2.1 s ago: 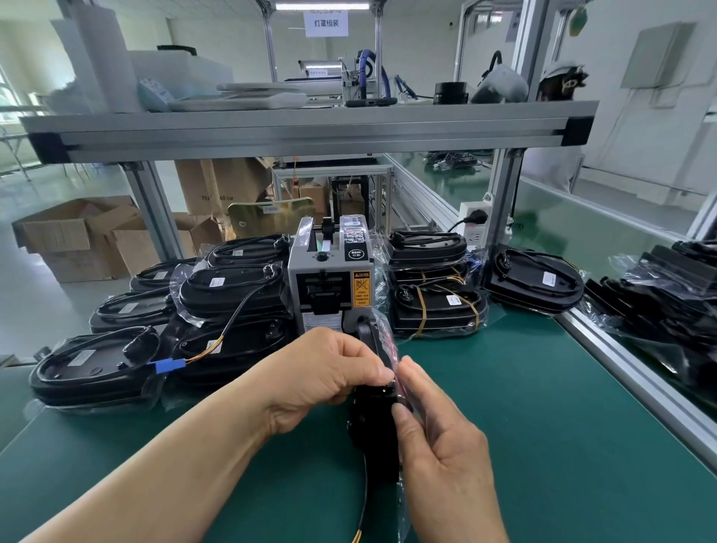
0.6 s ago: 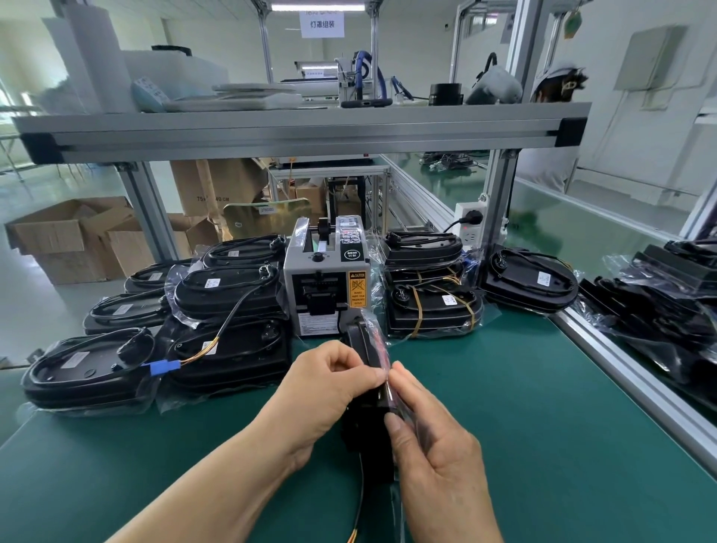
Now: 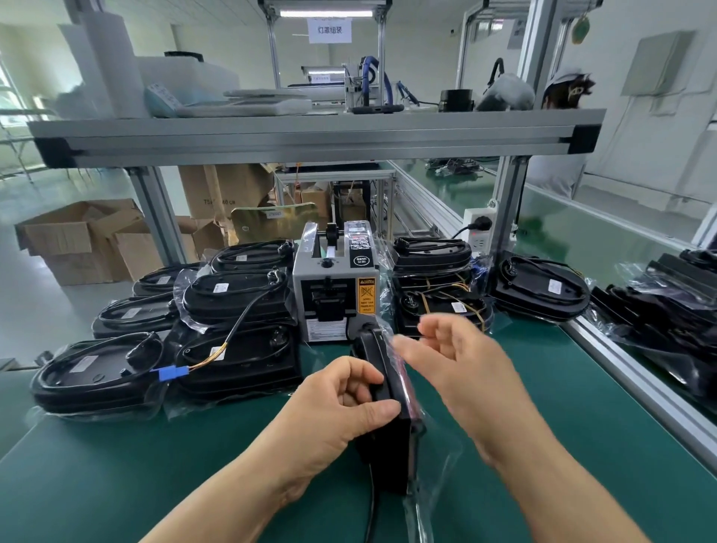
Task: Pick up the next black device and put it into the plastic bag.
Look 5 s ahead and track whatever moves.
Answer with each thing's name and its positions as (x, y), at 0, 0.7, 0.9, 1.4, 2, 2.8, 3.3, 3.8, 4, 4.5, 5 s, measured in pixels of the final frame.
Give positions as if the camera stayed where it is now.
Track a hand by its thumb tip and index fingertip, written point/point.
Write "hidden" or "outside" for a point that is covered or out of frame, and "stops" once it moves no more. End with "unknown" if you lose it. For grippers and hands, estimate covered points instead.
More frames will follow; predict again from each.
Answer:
black oval device in plastic film: (387, 412) (386, 397) (388, 396) (394, 397) (396, 399) (395, 401) (398, 404) (398, 400) (401, 401) (373, 386) (185, 329)
left hand: (400, 409)/(388, 379) (323, 300)/(327, 303) (326, 295)/(326, 300) (342, 297)/(337, 302) (373, 330)/(361, 331) (373, 337)/(358, 332) (383, 324)/(363, 327) (359, 327)/(358, 334) (359, 325)/(351, 337) (327, 353)/(360, 366) (138, 313)/(186, 316)
right hand: (387, 344)/(408, 322) (379, 312)/(390, 318) (365, 313)/(388, 313) (377, 303)/(389, 320) (385, 305)/(384, 325) (383, 308)/(381, 327) (384, 306)/(379, 326) (361, 318)/(373, 328) (353, 374)/(359, 339) (369, 330)/(346, 298) (302, 295)/(286, 303)

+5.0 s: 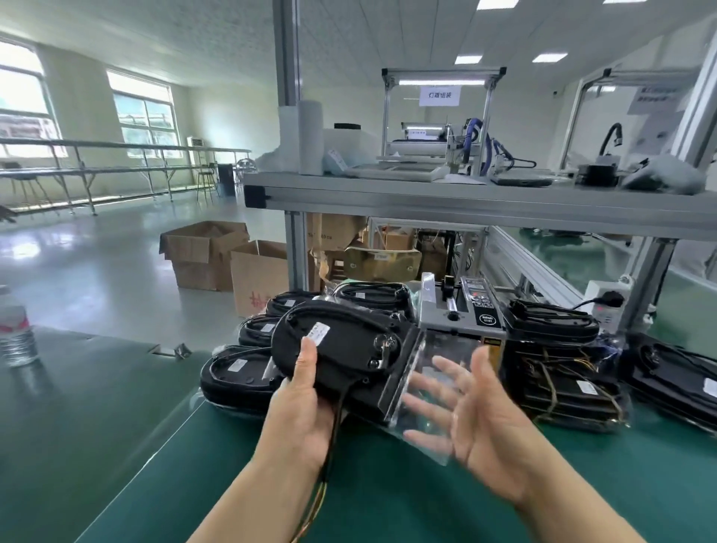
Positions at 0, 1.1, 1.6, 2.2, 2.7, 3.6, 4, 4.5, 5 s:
black oval device in plastic film: (345, 356) (292, 277) (300, 285) (296, 292) stops
black oval device with rubber bands: (566, 394) (566, 394) (566, 394) (566, 394) (566, 394) (623, 504) outside outside (626, 527)
left hand: (316, 336)/(340, 344) (281, 282)/(266, 281) (280, 296)/(261, 301) (389, 312)/(385, 296) (600, 365)/(565, 335) (589, 526)/(552, 476) (573, 464)/(586, 401) (611, 432)/(632, 446) (443, 353)/(448, 359)
right hand: (466, 349)/(430, 350) (298, 307)/(323, 269) (302, 316)/(312, 302) (400, 357)/(398, 339) (664, 421)/(674, 407) (655, 487)/(704, 442) outside/(610, 467) outside/(603, 488) (638, 484)/(641, 445)

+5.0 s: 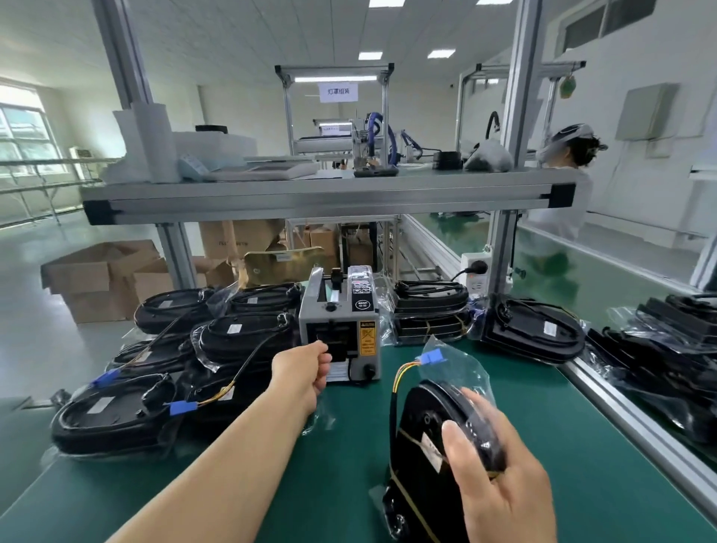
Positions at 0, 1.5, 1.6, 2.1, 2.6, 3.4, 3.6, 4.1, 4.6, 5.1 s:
black oval device with rubber bands: (440, 468) (415, 473) (414, 475) (412, 474) (413, 475) (412, 475) (410, 476) (395, 458) (403, 457) (406, 461)
left hand: (324, 345)/(327, 349) (412, 397)/(405, 409) (415, 393)/(406, 412) (424, 403)/(407, 407) (417, 404)/(401, 410) (406, 406)/(396, 397) (401, 389)/(393, 398) (396, 416)/(380, 413) (427, 528)/(391, 427) outside/(408, 483)
right hand: (436, 429)/(448, 394) (464, 424)/(425, 386) (458, 424)/(424, 385) (385, 473)/(410, 397) (383, 470)/(409, 393) (381, 473)/(407, 397) (379, 479)/(405, 398) (361, 487)/(390, 394) outside/(421, 433) (449, 493)/(429, 436)

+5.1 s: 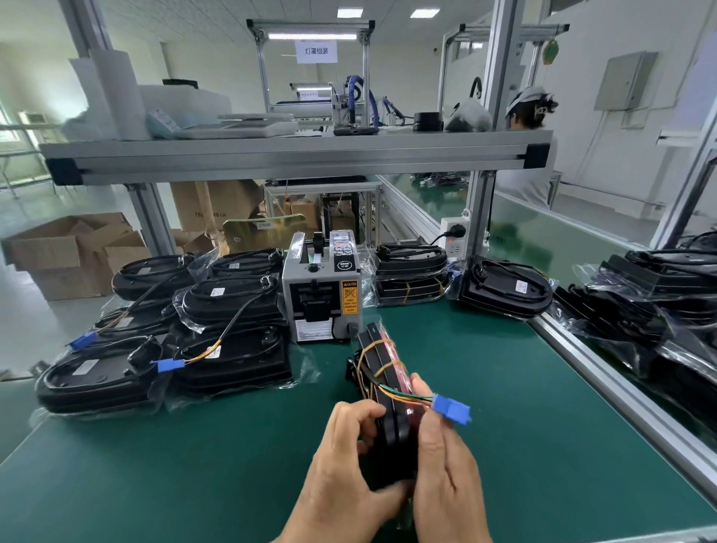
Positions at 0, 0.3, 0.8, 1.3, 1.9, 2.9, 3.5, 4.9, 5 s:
left hand: (412, 483)/(388, 416) (368, 416)/(375, 368) (355, 496)/(386, 474) (313, 315)/(319, 320) (313, 300)/(311, 301) (399, 390)/(392, 403) (400, 382)/(386, 390) (403, 381)/(385, 372) (402, 377)/(386, 374)
right hand: (423, 420)/(406, 375) (390, 436)/(404, 385) (398, 435)/(409, 377) (398, 422)/(409, 379) (389, 446)/(405, 383) (399, 436)/(407, 382) stops

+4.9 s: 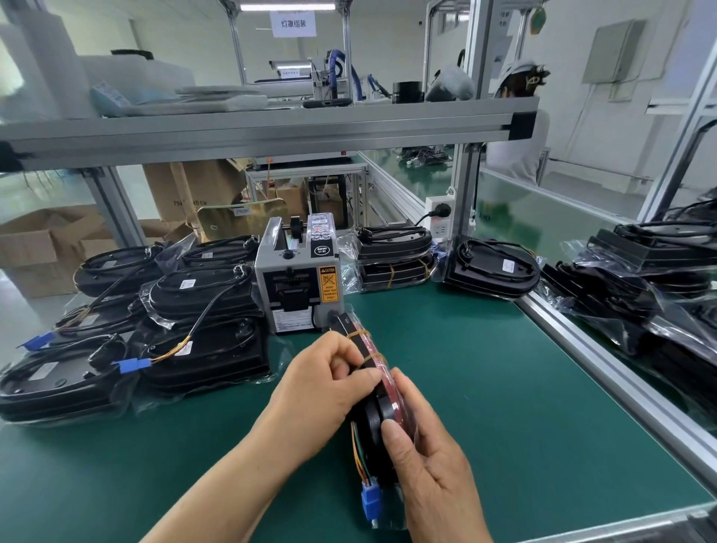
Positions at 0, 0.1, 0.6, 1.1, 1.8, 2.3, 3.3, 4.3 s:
black oval device with rubber bands: (372, 400) (372, 400) (371, 401) (369, 400) (366, 387) (367, 383) (369, 393) (372, 396)
left hand: (380, 374)/(362, 364) (379, 369)/(363, 366) (395, 400)/(365, 362) (394, 396)/(361, 364) (306, 327)/(315, 333) (293, 283)/(295, 287) (328, 310)/(327, 322) (347, 311)/(341, 324)
right hand: (379, 432)/(388, 373) (380, 432)/(389, 373) (377, 428)/(390, 371) (382, 397)/(395, 350) (343, 337)/(338, 342) stops

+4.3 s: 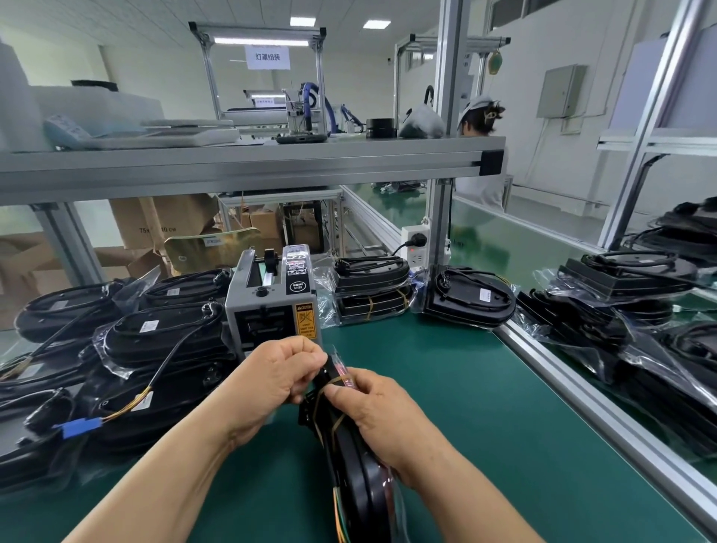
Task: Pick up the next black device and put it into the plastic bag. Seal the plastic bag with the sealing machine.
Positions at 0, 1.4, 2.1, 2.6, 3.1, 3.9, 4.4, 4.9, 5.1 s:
black oval device with rubber bands: (354, 450) (353, 456) (351, 456) (352, 455) (351, 478) (371, 459) (360, 442) (361, 458) (362, 481)
small piece of black tape: hidden hidden hidden hidden hidden hidden hidden (281, 320) (311, 382)
left hand: (325, 356)/(320, 372) (331, 356)/(324, 366) (327, 355)/(320, 353) (339, 364)/(328, 365) (372, 436)/(337, 403) (353, 422)/(317, 415) (263, 325)/(262, 331) (276, 318)/(267, 324) (315, 383)/(293, 397)
right hand: (324, 387)/(320, 388) (326, 389)/(323, 391) (325, 390)/(322, 392) (324, 384)/(318, 387) (364, 424)/(350, 375) (372, 391)/(361, 352) (366, 405)/(352, 357) (382, 413)/(358, 364) (413, 414)/(382, 362)

